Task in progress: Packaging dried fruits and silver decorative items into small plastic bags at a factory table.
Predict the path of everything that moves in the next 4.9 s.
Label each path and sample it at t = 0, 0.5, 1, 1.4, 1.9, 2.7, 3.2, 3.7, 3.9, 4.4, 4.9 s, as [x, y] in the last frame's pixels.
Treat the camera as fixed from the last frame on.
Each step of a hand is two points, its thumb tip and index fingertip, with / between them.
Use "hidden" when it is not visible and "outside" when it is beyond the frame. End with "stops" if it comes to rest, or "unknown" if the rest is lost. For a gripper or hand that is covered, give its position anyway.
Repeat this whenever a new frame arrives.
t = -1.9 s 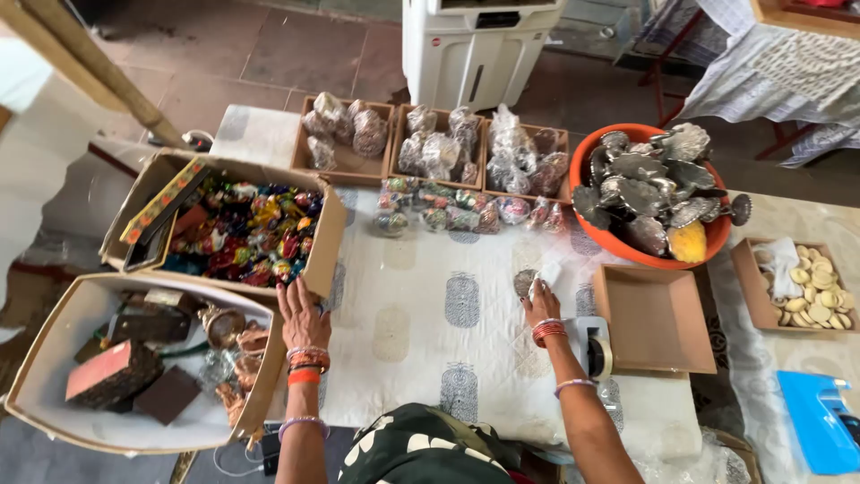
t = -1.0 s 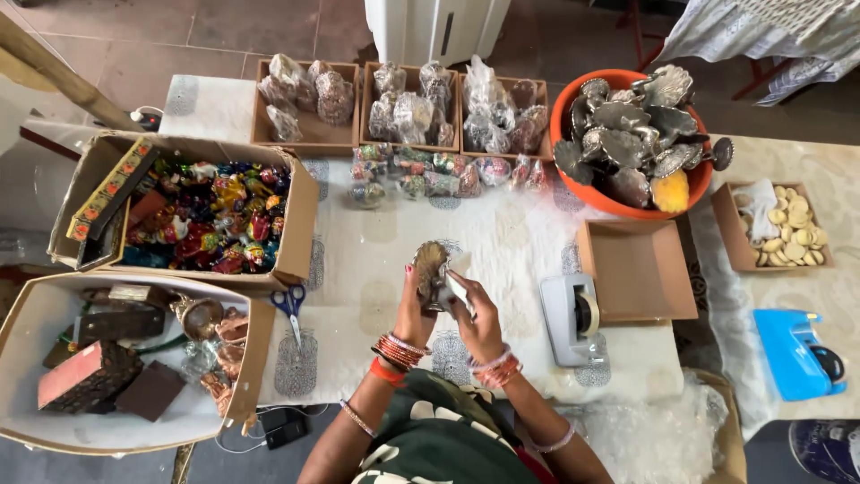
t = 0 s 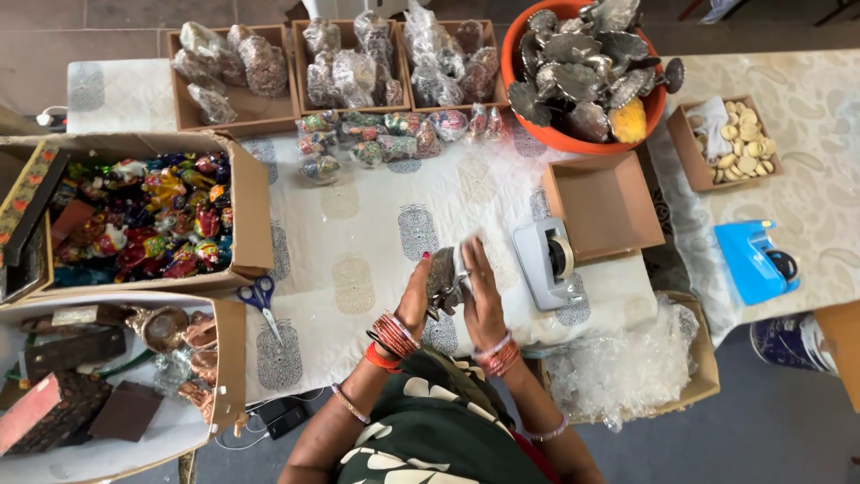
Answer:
silver peacock figurine: [442, 278] [452, 287] [441, 289] [437, 289] [422, 269] [423, 278] [415, 274] [413, 280] [402, 274] [392, 254] [405, 246]
white wiping cloth: [462, 269] [463, 254] [457, 271] [456, 269] [434, 279] [426, 244] [436, 257] [441, 264] [426, 279] [422, 295] [422, 291]
left hand: [423, 260]/[450, 258] [429, 264]/[463, 277] [413, 268]/[446, 281] [408, 271]/[439, 264] [399, 272]/[428, 253] [387, 266]/[410, 258] [393, 255]/[424, 258] [398, 255]/[422, 260] [388, 255]/[408, 247] [366, 248]/[380, 234] [387, 258]/[385, 229]
right hand: [473, 288]/[464, 247] [480, 268]/[474, 235] [461, 275]/[445, 268] [459, 268]/[447, 261] [431, 294]/[428, 282] [432, 248]/[421, 234] [436, 270]/[434, 267] [446, 282]/[436, 273] [434, 307]/[419, 301] [431, 314]/[419, 303] [431, 304]/[423, 272]

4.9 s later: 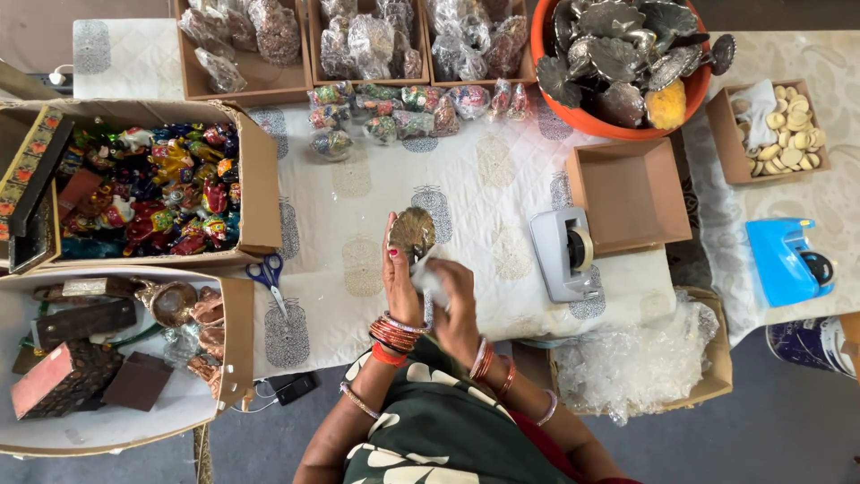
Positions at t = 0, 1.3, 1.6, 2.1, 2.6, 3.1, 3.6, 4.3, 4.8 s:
silver peacock figurine: [413, 235] [404, 258] [407, 258] [413, 247] [422, 265] [420, 262] [413, 250] stops
white wiping cloth: [429, 282] [422, 277] [423, 284] [437, 238] [446, 212] [440, 216] [448, 223] [425, 239] [445, 216]
left hand: [393, 248]/[392, 216] [390, 244]/[401, 225] [354, 260]/[393, 227] [397, 254]/[419, 238] [414, 255]/[436, 246] [414, 257]/[430, 249] [412, 256]/[425, 246] [412, 249]/[433, 241] [407, 252]/[425, 238]
right hand: [437, 296]/[431, 263] [426, 288]/[420, 267] [423, 292]/[418, 266] [429, 268]/[428, 233] [427, 249]/[425, 212] [438, 249]/[431, 212] [443, 264]/[437, 229] [423, 289]/[405, 258] [437, 261]/[431, 226]

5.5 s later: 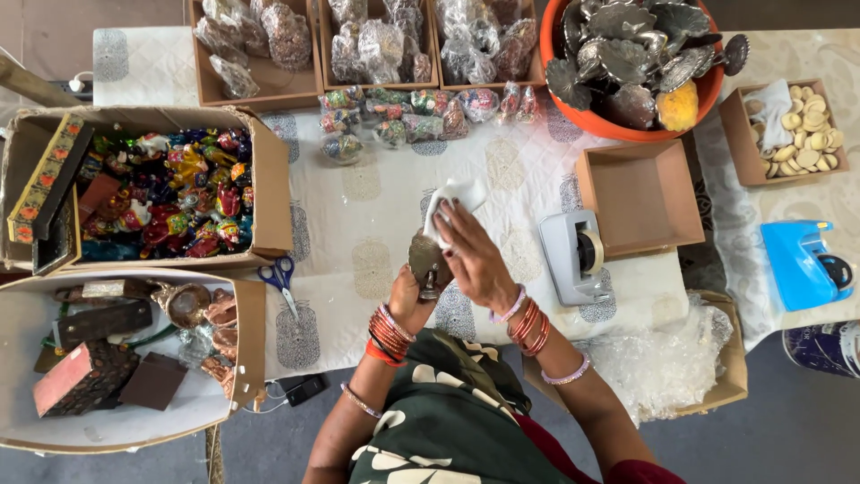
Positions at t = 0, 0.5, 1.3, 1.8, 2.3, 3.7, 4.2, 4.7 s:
silver peacock figurine: [426, 261] [435, 256] [428, 238] [433, 245] [439, 252] [439, 266] [437, 265] [413, 246]
white wiping cloth: [451, 206] [458, 207] [447, 256] [442, 238] [466, 244] [461, 250] [454, 246] [466, 260]
left hand: [421, 256]/[440, 247] [430, 254]/[448, 245] [417, 248]/[436, 239] [432, 256]/[448, 248] [415, 246]/[440, 240] [453, 267]/[424, 235] [440, 259]/[415, 234] [371, 240]/[425, 231]
right hand: [446, 254]/[433, 219] [457, 252]/[448, 218] [451, 290]/[441, 258] [444, 279]/[430, 250] [482, 253]/[465, 251] [471, 283]/[458, 280] [469, 274]/[451, 249] [489, 269]/[476, 269]

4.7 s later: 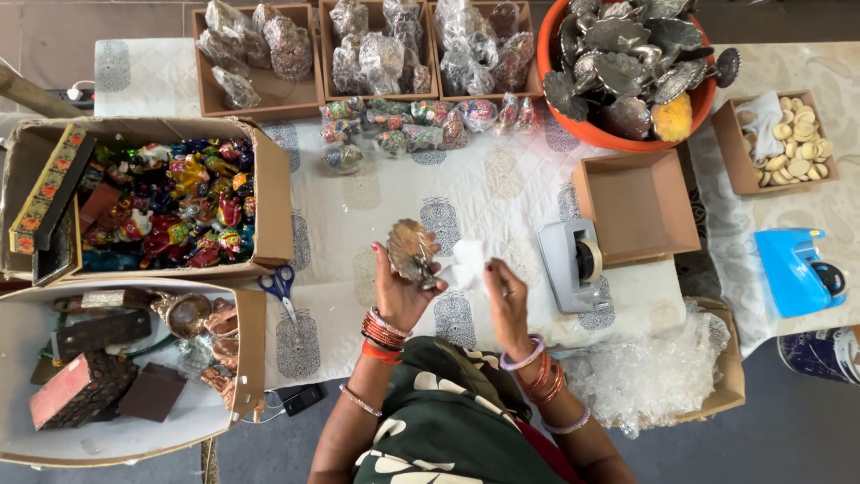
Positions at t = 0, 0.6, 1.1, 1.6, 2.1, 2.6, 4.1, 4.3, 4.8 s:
silver peacock figurine: [413, 251] [431, 260] [435, 265] [436, 286] [436, 272] [447, 273] [440, 242] stops
white wiping cloth: [465, 265] [460, 270] [461, 275] [460, 274] [462, 286] [475, 254] [461, 266] [445, 278] [446, 275]
left hand: [371, 245]/[425, 236] [391, 247]/[440, 254] [409, 244]/[440, 271] [423, 261]/[441, 276] [416, 252]/[434, 284] [425, 248]/[445, 282] [423, 257]/[442, 258] [420, 256]/[441, 246] [420, 257]/[443, 246]
right hand: [488, 274]/[475, 273] [459, 291]/[448, 279] [472, 291]/[450, 285] [491, 292]/[452, 277] [479, 314]/[446, 294] [485, 283]/[463, 260] [470, 286]/[458, 267] [455, 294]/[441, 282] [461, 294]/[446, 276]

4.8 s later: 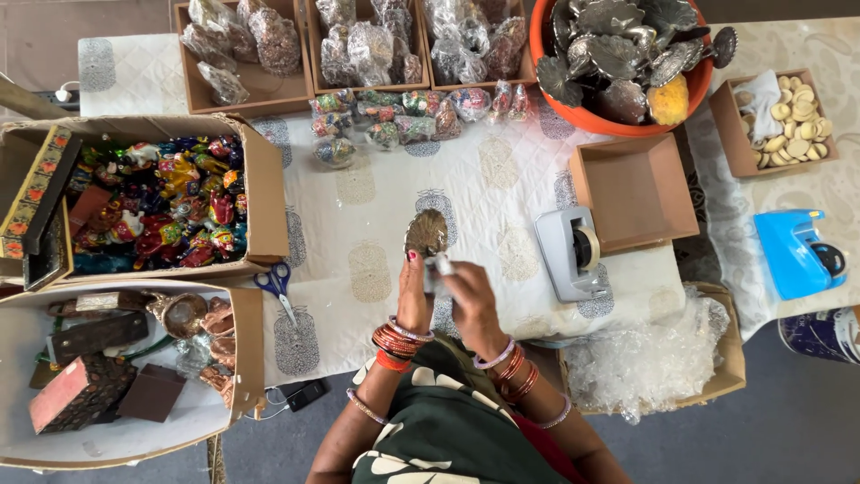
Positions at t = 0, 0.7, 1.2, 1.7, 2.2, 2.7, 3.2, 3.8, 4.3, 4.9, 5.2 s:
silver peacock figurine: [426, 235] [428, 236] [424, 238] [422, 244] [437, 251] [434, 248] [414, 250] [427, 259] stops
white wiping cloth: [439, 272] [449, 251] [444, 249] [445, 250] [475, 240] [458, 256] [432, 304] [445, 282] [419, 292] [424, 297] [448, 269]
left hand: [412, 254]/[436, 242] [419, 250]/[435, 233] [410, 249]/[430, 232] [406, 252]/[424, 241] [416, 253]/[432, 242] [410, 249]/[428, 238] [384, 251]/[394, 239] [417, 258]/[419, 234] [426, 266]/[437, 248] [408, 260]/[433, 244] [422, 257]/[438, 241]
right hand: [455, 290]/[439, 272] [463, 277]/[451, 248] [462, 279]/[445, 263] [461, 273]/[445, 254] [482, 265]/[470, 232] [469, 283]/[459, 252] [459, 316]/[435, 300] [450, 307]/[440, 275] [441, 306]/[426, 276] [450, 309]/[426, 284] [467, 287]/[451, 271]

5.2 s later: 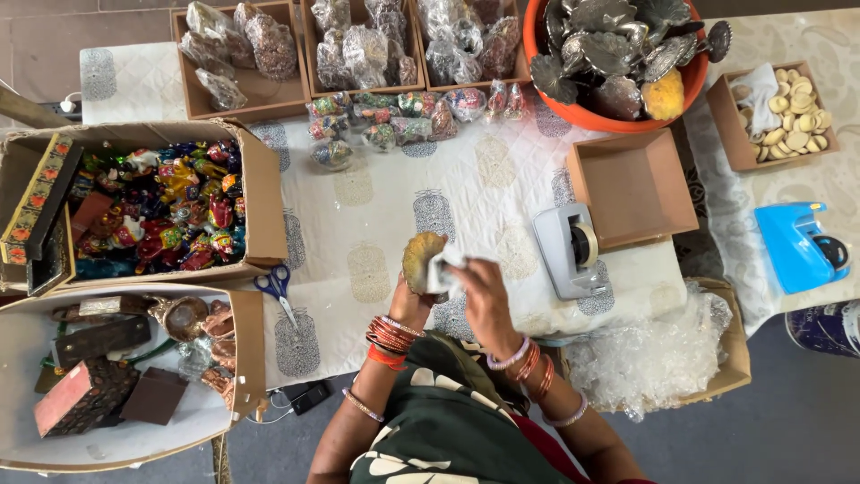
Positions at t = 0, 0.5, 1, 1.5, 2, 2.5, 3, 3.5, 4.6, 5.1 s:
silver peacock figurine: [422, 261] [425, 261] [429, 263] [438, 250] [428, 249] [428, 244] [415, 242] [401, 241] [425, 260] [425, 261]
white wiping cloth: [445, 268] [431, 303] [429, 304] [429, 279] [413, 286] [423, 269] [430, 249] [447, 274] [436, 235] [441, 234]
left hand: [419, 256]/[435, 240] [419, 262]/[434, 243] [421, 261]/[434, 250] [419, 261]/[441, 255] [411, 265]/[432, 253] [414, 262]/[432, 246] [424, 267]/[432, 249] [389, 253]/[403, 245] [419, 264]/[434, 250] [415, 264]/[432, 248]
right hand: [464, 285]/[448, 269] [446, 307]/[435, 300] [445, 308]/[434, 303] [439, 293]/[438, 267] [419, 301]/[412, 266] [424, 288]/[417, 253] [427, 271]/[427, 238] [443, 294]/[440, 260] [442, 257]/[445, 221] [442, 254]/[446, 220]

